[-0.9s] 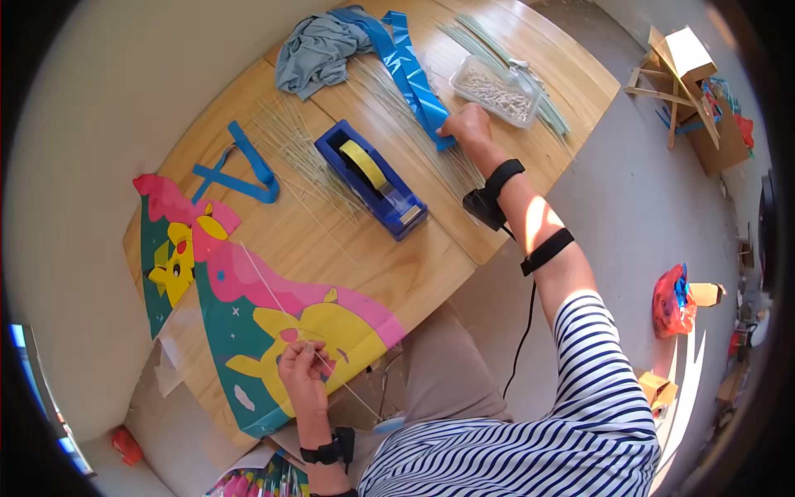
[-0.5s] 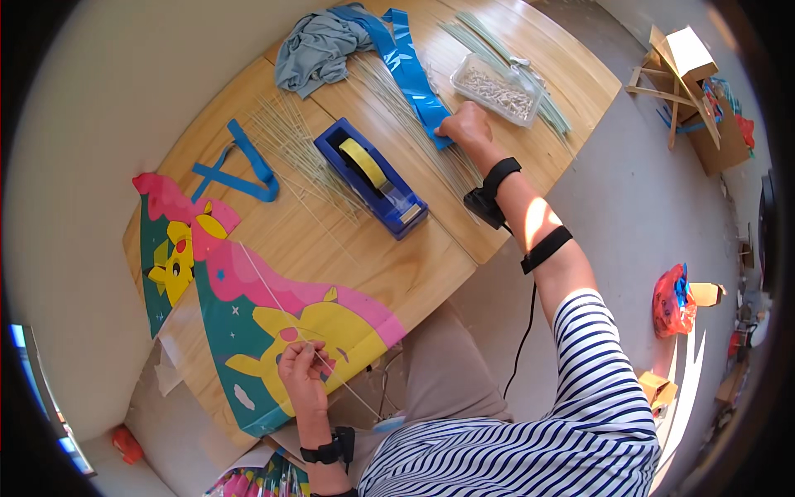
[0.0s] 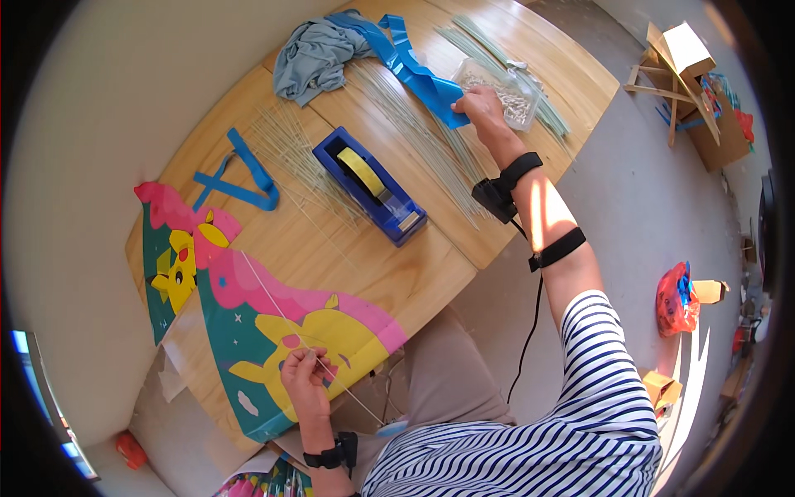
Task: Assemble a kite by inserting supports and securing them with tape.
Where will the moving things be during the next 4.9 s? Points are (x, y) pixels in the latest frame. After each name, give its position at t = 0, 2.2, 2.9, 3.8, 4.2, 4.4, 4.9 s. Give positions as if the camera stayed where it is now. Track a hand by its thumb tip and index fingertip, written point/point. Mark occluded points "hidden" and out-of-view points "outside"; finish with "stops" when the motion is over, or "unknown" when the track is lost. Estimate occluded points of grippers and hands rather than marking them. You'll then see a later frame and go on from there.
long shiny blue plastic strip: (420, 77) (459, 101) (459, 101) (463, 108) (455, 99) (449, 105) (462, 138)
thin white support rod: (307, 348) (313, 343) (316, 343) (305, 356) (299, 362) (302, 367) (288, 370)
tied bundle of pale green rods: hidden (417, 129) (435, 123) (442, 167) stops
left hand: (308, 354)/(311, 353) (321, 353)/(321, 353) (320, 354)/(321, 355) (311, 367)/(312, 365) (309, 376)/(312, 375) (312, 380)/(314, 379) (295, 379)/(299, 377)
right hand: (453, 108)/(455, 106) (427, 153)/(438, 148) (453, 147)/(450, 144) (511, 183)/(522, 172) (479, 163)/(473, 146) (481, 177)/(475, 165) (444, 251)/(447, 235)

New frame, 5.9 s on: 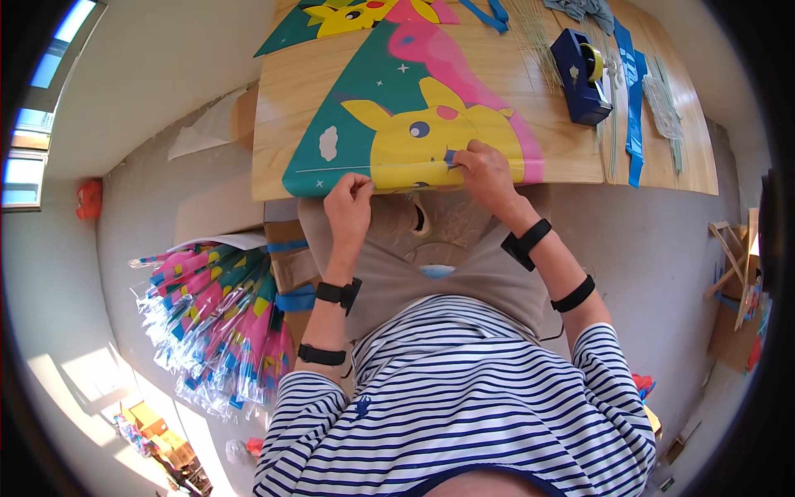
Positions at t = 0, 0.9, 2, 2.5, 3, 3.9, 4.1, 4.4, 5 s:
thin white support rod: (404, 165) (410, 163) (406, 166) (407, 165) (408, 164) (432, 166) (429, 169) (435, 171) (439, 171)
left hand: (369, 183)/(367, 184) (374, 166)/(374, 166) (374, 166)/(374, 166) (374, 166)/(374, 166) (374, 167)/(374, 167) (378, 188)/(376, 186) (382, 194)/(380, 193) (394, 196)/(392, 195) (404, 195)/(402, 193)
right hand: (463, 163)/(458, 161) (447, 165)/(444, 161) unknown

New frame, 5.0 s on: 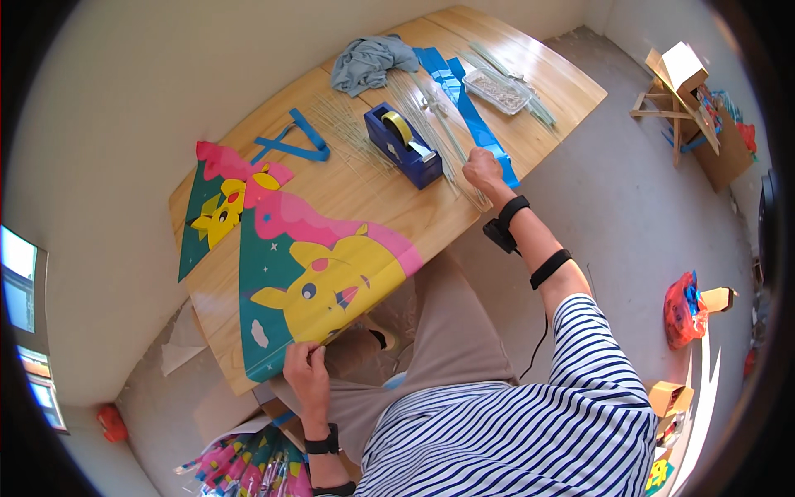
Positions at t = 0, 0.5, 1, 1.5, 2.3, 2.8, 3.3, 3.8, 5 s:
thin white support rod: (455, 152) (359, 240) (342, 283) (326, 302) (414, 280) (481, 259) (450, 219) (423, 179) (474, 254)
strip of clear tape: hidden hidden hidden (424, 147) (482, 221) (510, 286) (497, 274) (497, 260) (503, 278)
left hand: (321, 349)/(318, 349) (350, 272)/(355, 262) (331, 276)/(335, 275) (322, 298)/(324, 297) (408, 270)/(410, 272) (475, 246)/(476, 246) (442, 209)/(442, 207) (404, 166)/(405, 164) (460, 235)/(461, 234)
right hand: (471, 167)/(471, 164) (468, 318)/(472, 317) (452, 321)/(454, 319) (426, 145)/(431, 142) (533, 280)/(532, 284) (567, 361)/(567, 362) (565, 367)/(565, 367) (569, 358)/(568, 358) (553, 355)/(549, 355)

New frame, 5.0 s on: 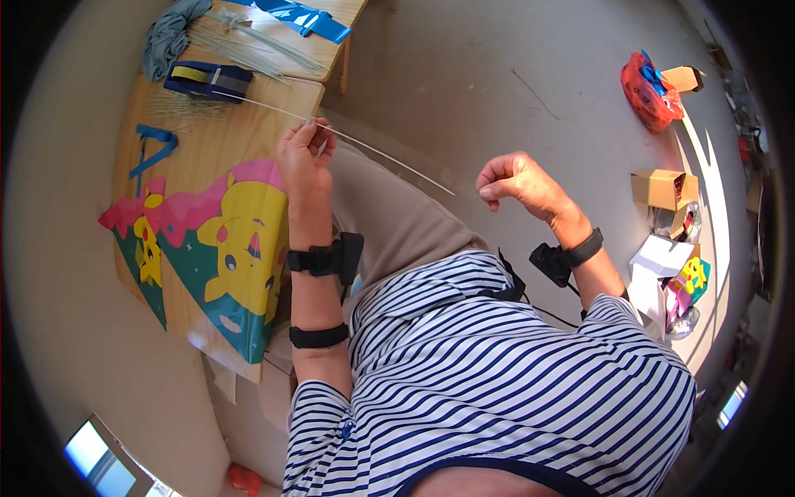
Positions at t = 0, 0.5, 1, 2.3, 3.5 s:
thin white support rod: (333, 130) (289, 132) (188, 79) (245, 9) hidden
strip of clear tape: (373, 137) (360, 126) (360, 120) (356, 126) (244, 334)
left hand: (308, 122)/(310, 120) (279, 127)/(279, 127) (187, 77)/(187, 78) (232, 81)/(228, 85) (240, 416)/(235, 418)
right hand: (486, 192)/(483, 193) (488, 188)/(488, 186) (484, 190)/(484, 187) (490, 186)/(489, 185) (271, 183)/(267, 179)

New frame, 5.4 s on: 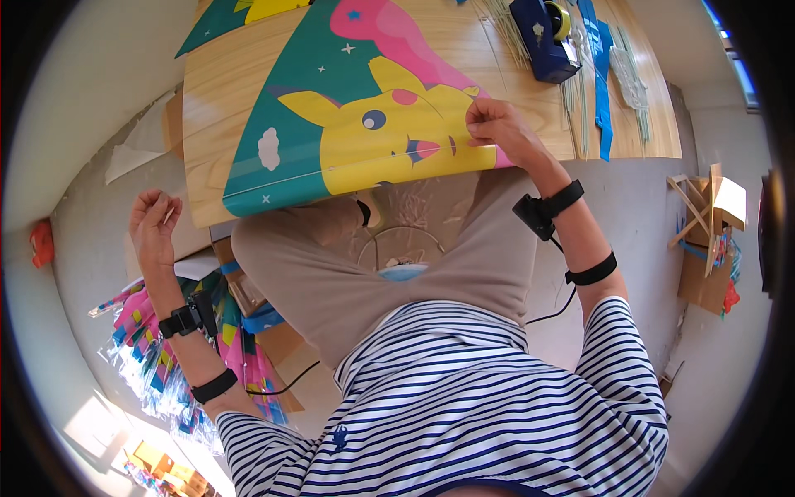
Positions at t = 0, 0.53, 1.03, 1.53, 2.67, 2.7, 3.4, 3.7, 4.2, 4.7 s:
strip of clear tape: (317, 159) (318, 161) (319, 161) (322, 160) (321, 158) (323, 157) (343, 150) (342, 149) (344, 149) (351, 147)
left hand: (162, 198)/(158, 192) (163, 199)/(158, 194) (164, 200)/(159, 195) (166, 200)/(161, 194) (182, 198)/(177, 195) (182, 197)/(178, 194) (203, 185)/(200, 182) (207, 182)/(205, 181) stops
right hand: (471, 128)/(472, 127) (471, 130)/(471, 128) (470, 132)/(469, 130) (473, 131)/(473, 129) (476, 132)/(478, 131) (476, 133)/(478, 131) (491, 128)/(493, 126) (496, 127)/(498, 126) (498, 127)/(501, 128) unknown

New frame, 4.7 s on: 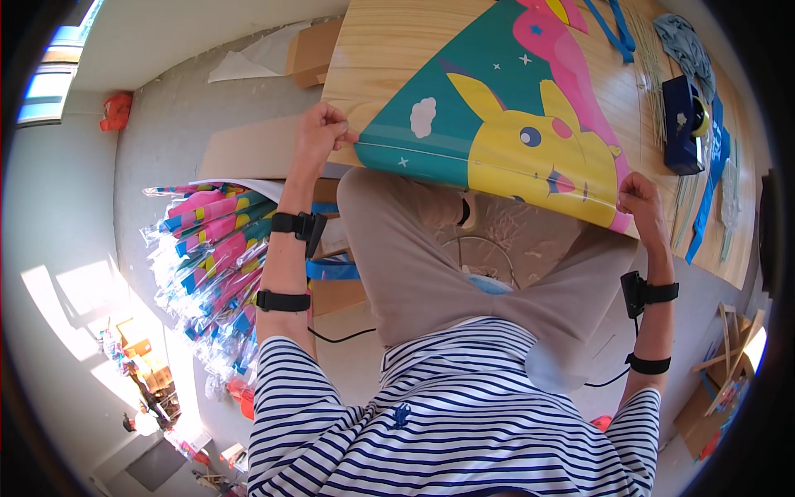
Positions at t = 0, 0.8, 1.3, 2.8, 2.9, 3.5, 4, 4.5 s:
strip of clear tape: (493, 150) (483, 145) (476, 154) (492, 161) stops
left hand: (344, 123)/(342, 120) (310, 117)/(308, 113) (312, 119)/(309, 114) (344, 140)/(342, 136) (346, 140)/(342, 137) (348, 141)/(343, 138) (342, 136)/(335, 137) (339, 139)/(332, 141)

